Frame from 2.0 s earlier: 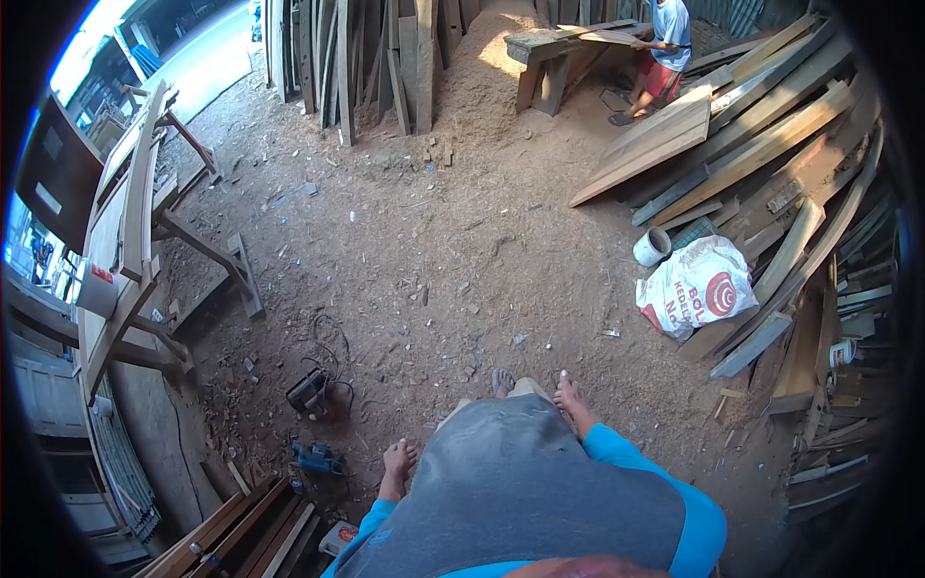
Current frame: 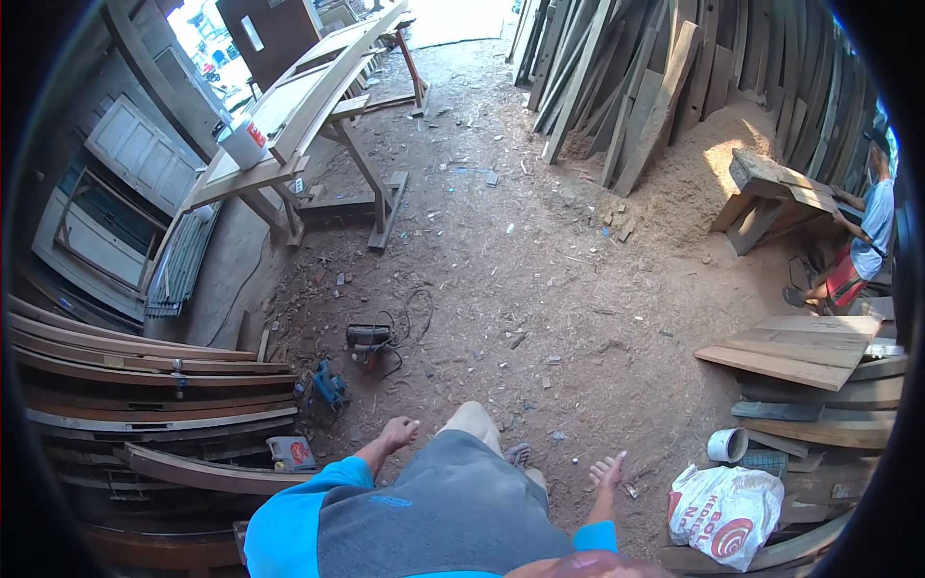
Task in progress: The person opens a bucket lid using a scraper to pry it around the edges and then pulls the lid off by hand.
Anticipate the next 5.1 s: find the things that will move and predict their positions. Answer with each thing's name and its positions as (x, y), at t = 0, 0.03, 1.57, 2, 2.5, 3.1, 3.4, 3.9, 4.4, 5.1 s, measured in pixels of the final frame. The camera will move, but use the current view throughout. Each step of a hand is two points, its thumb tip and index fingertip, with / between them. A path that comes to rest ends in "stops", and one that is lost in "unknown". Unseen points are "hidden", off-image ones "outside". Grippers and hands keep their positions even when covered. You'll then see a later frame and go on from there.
left hand: (417, 422)/(416, 430) (412, 425)/(411, 434) (491, 306)/(490, 317) (493, 305)/(490, 318) (494, 268)/(493, 279) (503, 302)/(503, 310) (511, 308)/(510, 318) (511, 299)/(509, 309) (508, 270)/(505, 281) (510, 249)/(505, 255)
right hand: (625, 453)/(607, 460) (620, 450)/(603, 456) (677, 353)/(656, 366) (670, 346)/(649, 358) (667, 319)/(648, 333) (678, 347)/(657, 362) (682, 352)/(661, 366) (675, 358)/(653, 372) (676, 357)/(656, 372) (619, 408)/(596, 413)

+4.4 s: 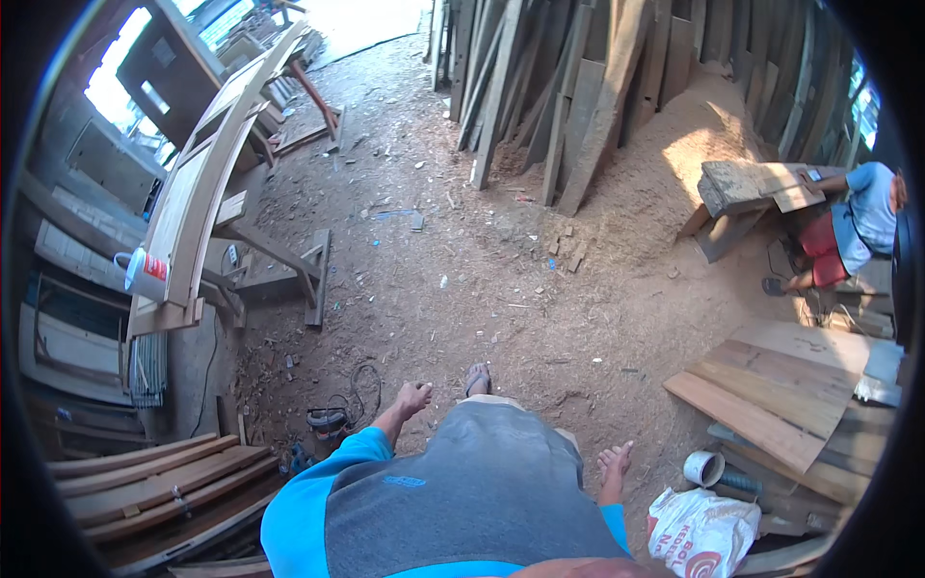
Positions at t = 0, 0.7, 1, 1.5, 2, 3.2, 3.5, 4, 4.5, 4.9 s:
left hand: (430, 385)/(431, 392) (432, 350)/(429, 355) (457, 344)/(453, 349) (468, 404)/(460, 405) (466, 381)/(460, 382) (422, 383)/(418, 387) (440, 381)/(436, 384) (465, 396)/(458, 398) (440, 412)/(434, 416) (448, 414)/(441, 420)
right hand: (630, 440)/(611, 446) (565, 502)/(547, 501) (549, 519)/(530, 512) (525, 546)/(524, 543) (561, 514)/(557, 513) (564, 501)/(550, 500) (555, 511)/(542, 507) (566, 518)/(551, 516) (585, 515)/(569, 511) (587, 513)/(563, 511)

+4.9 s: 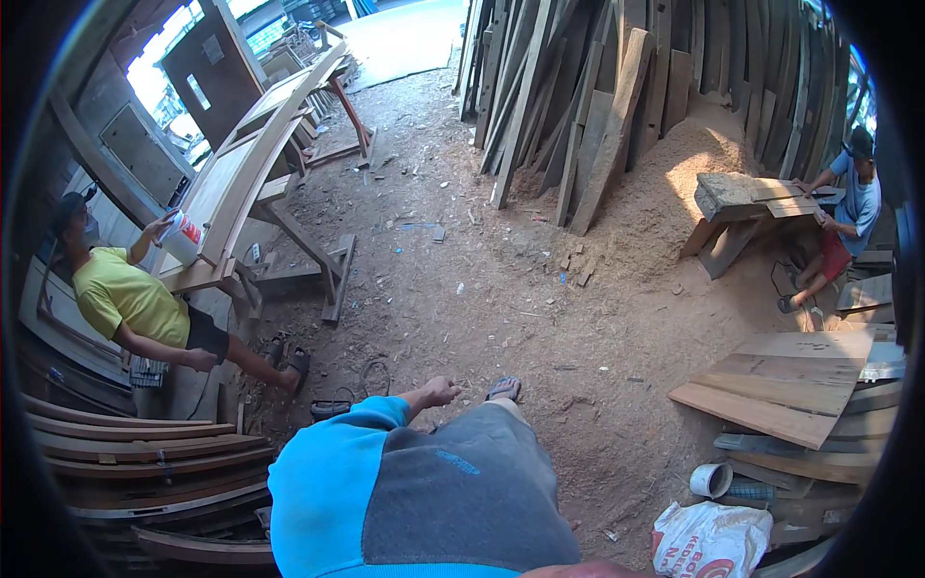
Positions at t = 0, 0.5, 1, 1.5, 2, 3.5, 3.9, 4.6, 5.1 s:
left hand: (460, 389)/(452, 396) (468, 384)/(460, 390) (470, 382)/(464, 388) (467, 379)/(461, 385) (467, 376)/(460, 384) (465, 383)/(459, 389) (438, 385)/(434, 393) (424, 397)/(424, 409) (440, 402)/(444, 415)
right hand: (591, 509)/(565, 509) (592, 497)/(567, 496) (594, 490)/(569, 490) (594, 487)/(569, 487) (595, 487)/(571, 486) (620, 456)/(598, 465) (611, 384)/(597, 403) (593, 347)/(585, 370) (621, 350)/(612, 372)

